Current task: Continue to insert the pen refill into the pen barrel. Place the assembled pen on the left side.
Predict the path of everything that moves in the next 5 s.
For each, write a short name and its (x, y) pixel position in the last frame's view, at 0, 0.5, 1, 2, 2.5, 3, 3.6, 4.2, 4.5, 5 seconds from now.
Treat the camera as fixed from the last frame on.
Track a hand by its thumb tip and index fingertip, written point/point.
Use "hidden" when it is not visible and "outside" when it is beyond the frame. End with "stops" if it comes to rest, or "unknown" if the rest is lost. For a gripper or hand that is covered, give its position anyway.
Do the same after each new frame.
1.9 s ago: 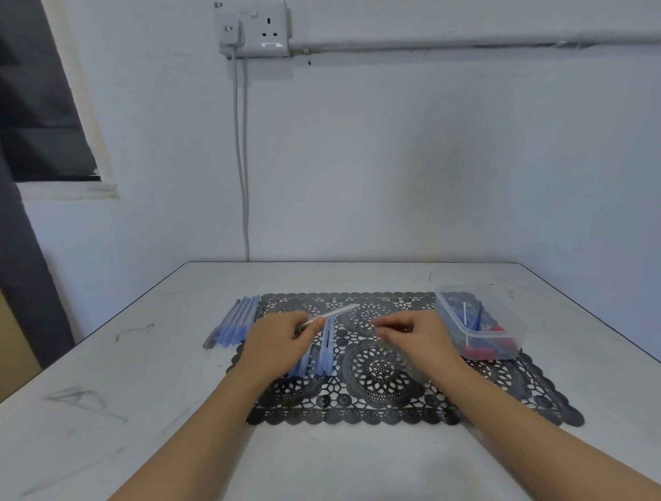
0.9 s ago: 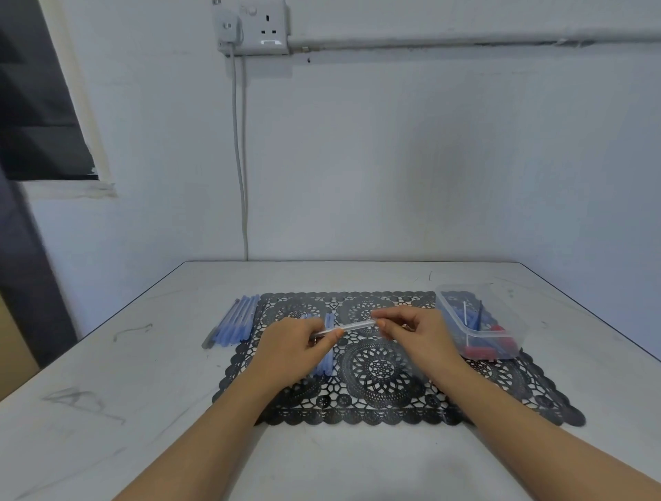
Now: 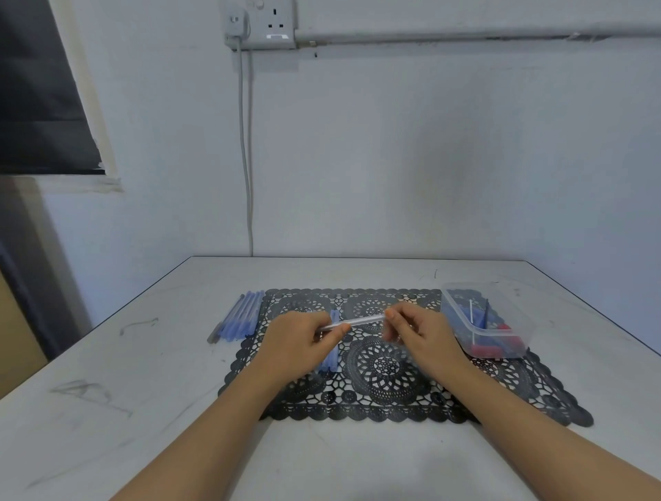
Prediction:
clear pen with grey cap: (345, 323) (346, 322) (348, 322) (344, 314) (249, 273) (211, 309) hidden hidden hidden (222, 321)
translucent blue pen: (336, 346) (336, 346) (336, 346) (336, 346) (336, 346) (337, 340) (366, 336) (375, 338) (377, 322) (375, 323)
left hand: (348, 321)/(326, 340) (347, 321)/(325, 341) (346, 321)/(327, 341) (338, 311)/(335, 305) (239, 282)/(240, 267) (209, 310)/(207, 310) (216, 323)/(221, 313) (218, 320)/(225, 314) (241, 300)/(248, 297) (365, 334)/(365, 318)
right hand: (387, 312)/(382, 327) (386, 312)/(380, 320) (388, 311)/(382, 323) (383, 305)/(384, 336) (346, 358)/(331, 335) (343, 364)/(326, 355) (361, 351)/(355, 346) (382, 341)/(371, 322) (395, 339)/(379, 308) (362, 332)/(369, 323)

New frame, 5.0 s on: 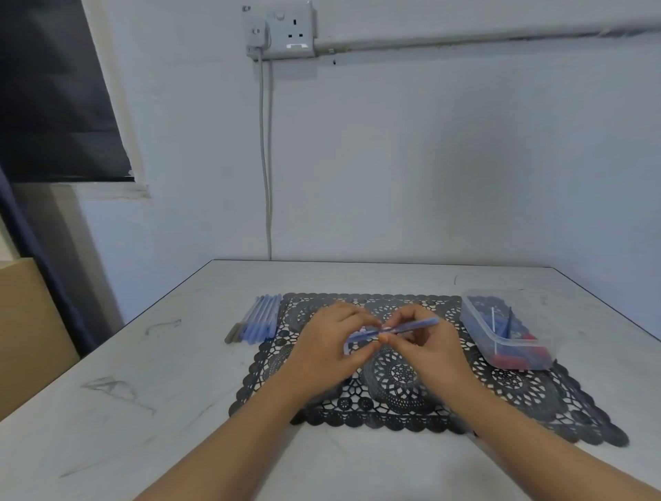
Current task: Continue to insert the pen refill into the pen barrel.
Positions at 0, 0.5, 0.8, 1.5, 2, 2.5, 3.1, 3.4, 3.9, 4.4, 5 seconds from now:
translucent blue pen: (393, 330) (380, 321) (371, 320) (374, 324) (373, 324) (372, 324) (371, 322) stops
left hand: (382, 340)/(382, 324) (364, 322)/(362, 318) (364, 323)/(355, 320) (372, 325)/(366, 327) (374, 325)/(364, 323) (369, 323)/(360, 322) (365, 321)/(357, 321) (363, 319)/(355, 319) (360, 319)/(352, 323) stops
right hand: (379, 338)/(386, 329) (394, 328)/(402, 319) (403, 317)/(397, 328) (396, 330)/(396, 322) (401, 322)/(399, 317) (398, 325)/(398, 319) (399, 321)/(396, 322) (399, 320)/(398, 315) (406, 322)/(390, 315) (412, 324)/(393, 316) (411, 323)/(393, 319)

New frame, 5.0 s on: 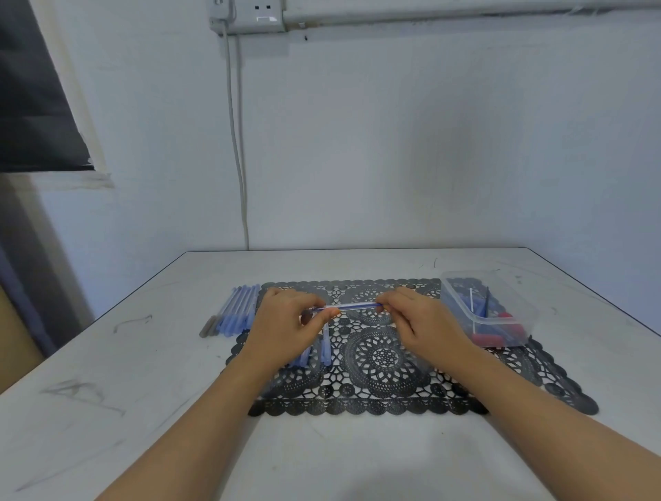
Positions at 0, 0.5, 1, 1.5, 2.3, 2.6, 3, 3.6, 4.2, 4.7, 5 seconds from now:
translucent blue pen: (346, 307) (341, 302) (323, 293) (324, 293) (326, 294) (331, 298) (328, 305) stops
thin blue pen refill: hidden (372, 298) (353, 283) (354, 284) (357, 285) (363, 290) (345, 303) (353, 305) (380, 299) (426, 332) (425, 336)
left hand: (339, 306)/(331, 312) (334, 301)/(325, 307) (322, 291)/(313, 306) (324, 291)/(313, 307) (325, 292)/(317, 304) (328, 295)/(321, 305) (334, 302)/(322, 314) stops
right hand: (391, 307)/(373, 304) (387, 297)/(378, 279) (391, 297)/(387, 302) (372, 330)/(377, 329) (381, 316)/(377, 319) (407, 297)/(396, 280) (384, 320)/(360, 291) (394, 316)/(378, 298) (430, 310)/(410, 297) (417, 313)/(407, 315) (420, 314)/(407, 321)

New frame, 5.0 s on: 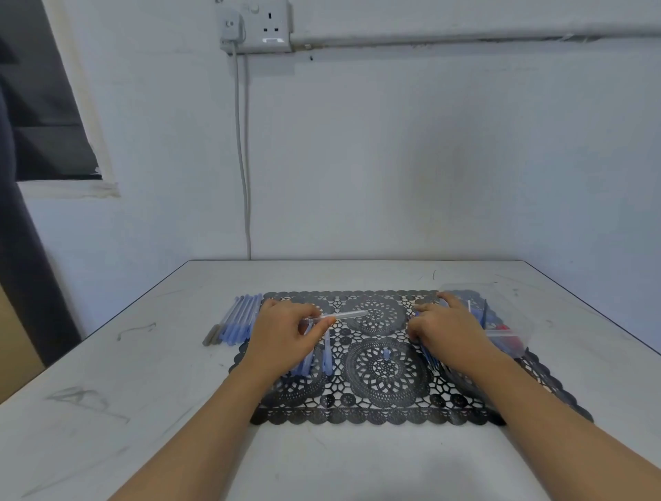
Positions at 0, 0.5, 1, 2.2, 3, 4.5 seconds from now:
thin blue pen refill: hidden hidden hidden (466, 284) (411, 306) (379, 312)
right hand: (419, 325)/(407, 332) (420, 328)/(407, 332) (480, 289)/(463, 287) (478, 295)/(462, 290) (435, 325)/(388, 298) (393, 314)/(403, 308)

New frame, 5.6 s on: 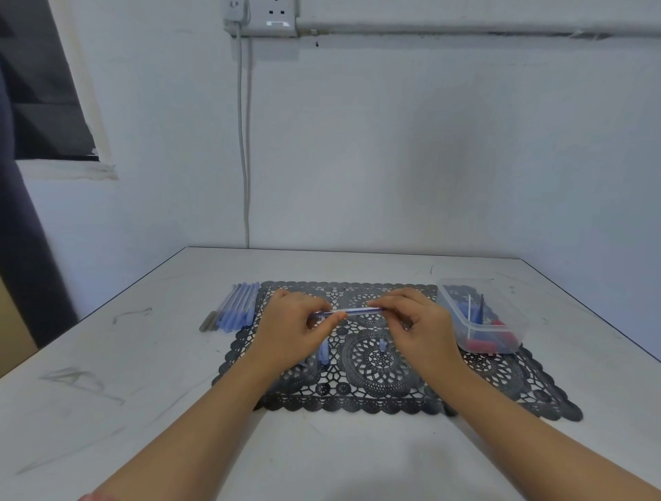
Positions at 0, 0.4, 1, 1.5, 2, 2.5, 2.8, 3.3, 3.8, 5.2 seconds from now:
small blue pen tip: (382, 345) (382, 345) (378, 342) (379, 307) (380, 307) (380, 306) hidden hidden hidden hidden
right hand: (384, 309)/(372, 299) (388, 308)/(376, 296) (372, 343)/(369, 333) (381, 314)/(375, 303) (382, 312)/(376, 299) (381, 312)/(375, 297) (387, 303)/(375, 292) (383, 302)/(380, 319) (383, 303)/(378, 315) (379, 300)/(384, 332)

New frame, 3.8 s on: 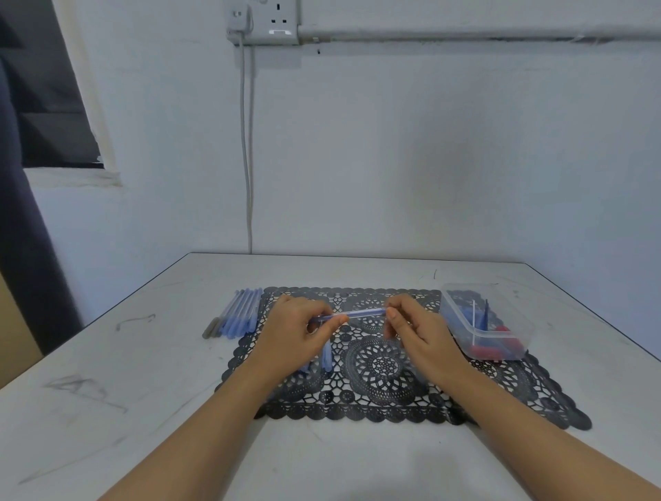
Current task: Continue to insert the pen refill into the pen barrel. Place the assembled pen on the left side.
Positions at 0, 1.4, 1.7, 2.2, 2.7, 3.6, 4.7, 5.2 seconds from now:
translucent blue pen: (350, 314) (350, 318) (309, 277) (210, 304) (205, 319) stops
translucent blue pen: (327, 352) (327, 352) (327, 352) (327, 352) (327, 352) (324, 345) (373, 316) (360, 325)
left hand: (347, 313)/(333, 327) (347, 318)/(332, 318) (298, 284)/(299, 280) (209, 318)/(207, 301) (206, 325)/(204, 312) (209, 323)/(205, 307) (353, 328)/(354, 315) (339, 327)/(344, 318)
right hand: (386, 310)/(381, 321) (383, 306)/(388, 339) (356, 339)/(352, 323) (352, 371)/(348, 326) (351, 369)/(348, 327) (327, 318)/(336, 328) (372, 309)/(371, 299) (382, 314)/(377, 315)

